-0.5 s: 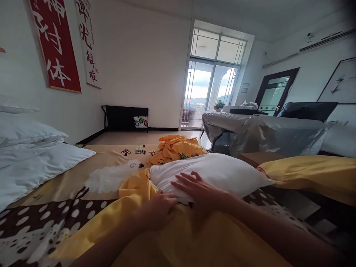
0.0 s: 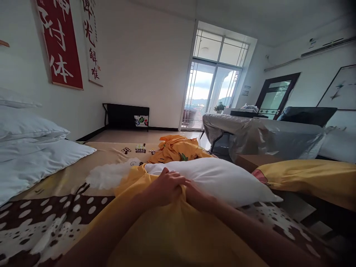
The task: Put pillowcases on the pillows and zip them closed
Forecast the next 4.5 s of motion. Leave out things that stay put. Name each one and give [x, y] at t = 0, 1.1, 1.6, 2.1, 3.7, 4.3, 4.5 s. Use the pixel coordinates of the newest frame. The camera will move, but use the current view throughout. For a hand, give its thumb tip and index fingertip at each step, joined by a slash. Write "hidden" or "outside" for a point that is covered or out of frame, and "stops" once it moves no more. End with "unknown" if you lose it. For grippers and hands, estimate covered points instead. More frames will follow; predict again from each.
white pillow: [217, 182] [209, 188] [219, 178] [214, 194] [202, 187] [200, 188] [199, 187]
yellow pillowcase: [170, 226] [131, 199] [131, 180] [143, 194] [127, 189] [129, 183] [128, 183]
left hand: [179, 191]/[182, 195] [145, 173]/[146, 162] [171, 150]/[173, 147] [156, 173]/[161, 170] [155, 205]/[160, 198] [144, 196]/[146, 194] [149, 191]/[151, 192]
right hand: [177, 194]/[173, 195] [167, 175]/[163, 166] [163, 175]/[159, 171] [177, 172]/[178, 168] [156, 192]/[157, 189] [164, 193]/[163, 192] [159, 187]/[158, 187]

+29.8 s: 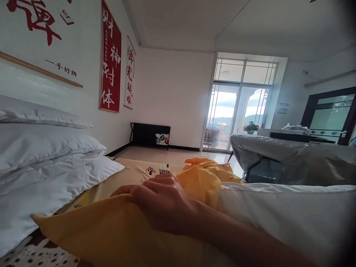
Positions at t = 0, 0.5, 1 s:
yellow pillowcase: [139, 230] [161, 220] [173, 209]
right hand: [139, 195]/[136, 205] [154, 184]/[157, 178] [179, 163]/[190, 173]

